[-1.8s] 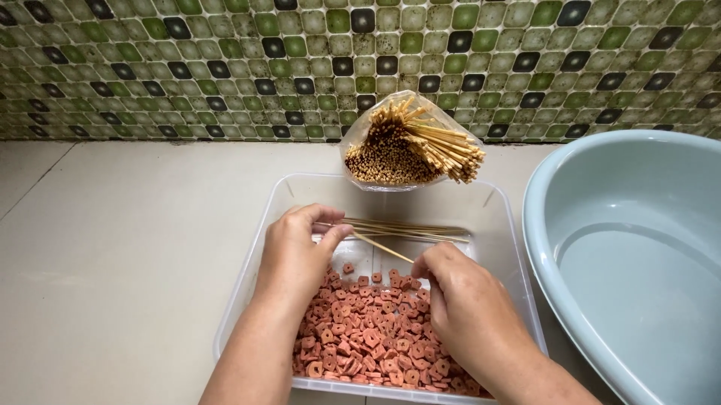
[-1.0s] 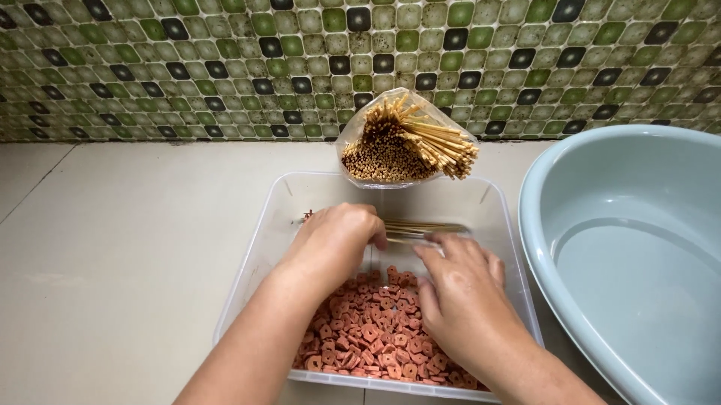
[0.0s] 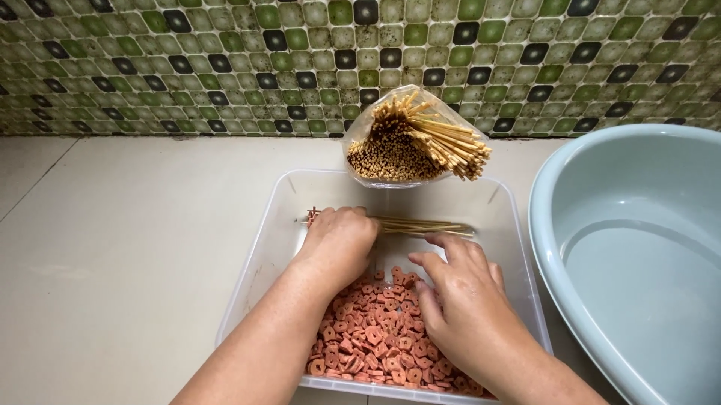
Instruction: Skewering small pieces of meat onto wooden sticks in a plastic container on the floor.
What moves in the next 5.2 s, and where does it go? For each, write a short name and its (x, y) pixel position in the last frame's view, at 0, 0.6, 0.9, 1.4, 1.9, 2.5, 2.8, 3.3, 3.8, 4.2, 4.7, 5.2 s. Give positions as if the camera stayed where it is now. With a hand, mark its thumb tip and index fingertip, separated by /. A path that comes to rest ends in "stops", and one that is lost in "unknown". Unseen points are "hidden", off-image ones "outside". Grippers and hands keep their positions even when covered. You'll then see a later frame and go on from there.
wooden skewer: hidden hidden hidden hidden hidden (420, 140) (419, 120) (448, 208) (406, 236) (399, 248) (403, 243) (405, 239)
left hand: (352, 245)/(362, 242) (390, 158)/(392, 131) (387, 161)/(389, 158) (362, 121)/(366, 110) (392, 147)/(402, 121) (400, 145)/(405, 141) (422, 119)/(424, 113) (481, 357)/(496, 351) (448, 362)/(440, 339) (448, 360)/(446, 349) (464, 387)/(464, 362) (448, 371)/(451, 360)
right hand: (424, 288)/(415, 263) (422, 288)/(412, 267) (424, 289)/(413, 269) (424, 289)/(412, 266) (422, 289)/(411, 269) (422, 290)/(412, 271) (421, 289)/(410, 267) (492, 207)/(450, 201) (437, 269)/(416, 243) (429, 278)/(407, 255) (430, 274)/(412, 250) (431, 272)/(413, 247)

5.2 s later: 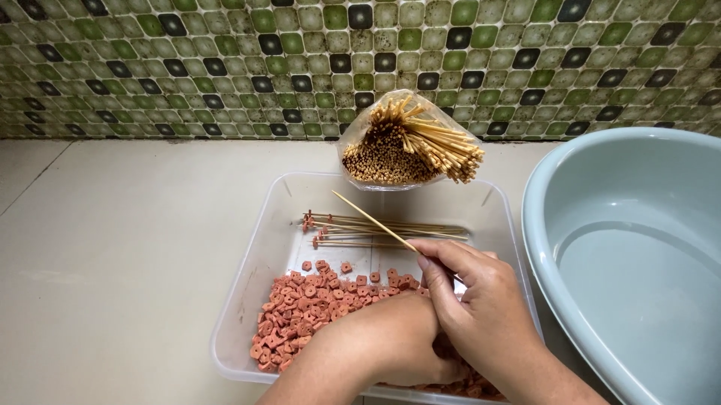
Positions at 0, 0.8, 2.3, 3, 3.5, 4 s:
wooden skewer: (401, 240) (404, 234) (400, 244) (396, 249) (400, 254) (395, 257)
small pink meat piece: hidden hidden (346, 196) (363, 222) (366, 225) (338, 214)
left hand: (445, 371)/(448, 360) (446, 373)/(446, 364) (341, 199)/(347, 204) (357, 229)/(361, 215) (362, 227)/(368, 212) (335, 213)/(334, 206)
right hand: (428, 272)/(409, 248) (428, 268)/(410, 246) (428, 282)/(399, 239) (432, 288)/(400, 250) stops

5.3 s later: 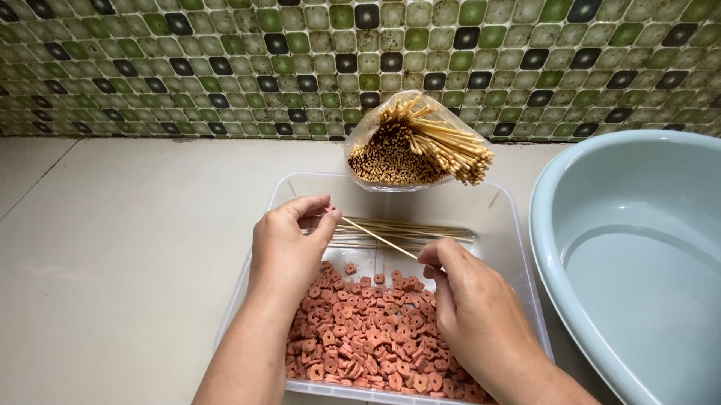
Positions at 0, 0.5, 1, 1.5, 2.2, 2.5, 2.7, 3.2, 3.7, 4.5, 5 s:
wooden skewer: hidden hidden hidden hidden hidden hidden (434, 145) (447, 139) (441, 217) (409, 236) (410, 233)
left hand: (332, 219)/(324, 204) (396, 266)/(390, 256) (362, 273)/(376, 252) (365, 279)/(367, 263) (415, 213)/(419, 200) (420, 158)/(417, 122) (420, 156)/(423, 140) (464, 140)/(462, 140) (469, 374)/(468, 357) (449, 369)/(439, 346) (435, 369)/(434, 359)
right hand: (442, 283)/(428, 264) (450, 296)/(423, 286) (436, 302)/(428, 264) (430, 298)/(426, 262) (427, 297)/(420, 274) (425, 297)/(418, 275) (427, 297)/(419, 277) (426, 295)/(419, 269) (493, 221)/(453, 212) (439, 273)/(420, 247) (439, 271)/(420, 247)

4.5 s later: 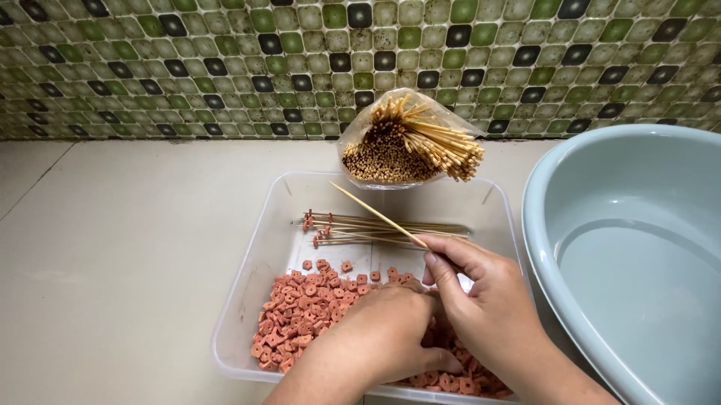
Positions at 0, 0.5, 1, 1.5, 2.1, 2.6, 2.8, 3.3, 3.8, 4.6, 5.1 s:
wooden skewer: (403, 231) (404, 228) (403, 228) (404, 227) (404, 227) (405, 227) (408, 224) (406, 226) (407, 224) (409, 223) (403, 251)
left hand: (443, 362)/(434, 340) (429, 362)/(429, 353) (438, 353)/(438, 340) (430, 353)/(435, 348) (441, 365)/(448, 352) (437, 360)/(445, 349) (440, 365)/(449, 359) (444, 370)/(448, 357) (440, 362)/(449, 356) (426, 327)/(441, 319) (353, 221)/(360, 206)
right hand: (433, 267)/(414, 241) (433, 265)/(414, 242) (432, 265)/(413, 241) (434, 264)/(414, 240) (433, 265)/(414, 241) (435, 264)/(414, 241) (437, 262)/(416, 243) (436, 262)/(415, 244) (438, 262)/(416, 242) (434, 258)/(414, 237) (428, 289)/(390, 237)

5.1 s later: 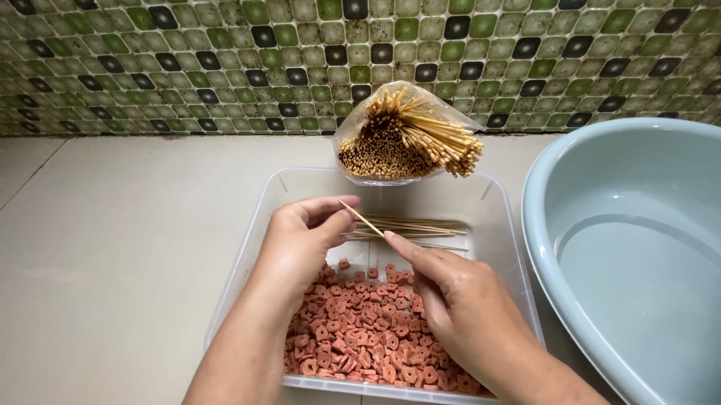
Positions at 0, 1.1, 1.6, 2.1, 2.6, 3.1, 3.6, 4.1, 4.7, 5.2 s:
wooden skewer: (400, 249) (397, 249) (397, 248) (398, 247) (404, 243) (405, 242) (416, 244) (416, 246) (413, 253) (396, 241)
small pink meat piece: (348, 220) (342, 207) (354, 214) (337, 216) (330, 210) (331, 208) (329, 209) (330, 209) hidden hidden
left hand: (348, 218)/(356, 203) (336, 214)/(330, 192) (350, 222)/(351, 213) (337, 217)/(334, 210) (336, 217)/(329, 213) (331, 214)/(329, 207) (336, 217)/(332, 210) (335, 215)/(333, 206) (351, 225)/(341, 213) (361, 249)/(369, 250)
right hand: (425, 287)/(387, 234) (426, 287)/(388, 241) (429, 289)/(389, 242) (436, 279)/(420, 274) (436, 278)/(413, 262) (434, 277)/(410, 260) (433, 278)/(411, 256) (433, 281)/(411, 256) (428, 289)/(410, 266) (427, 290)/(412, 253)

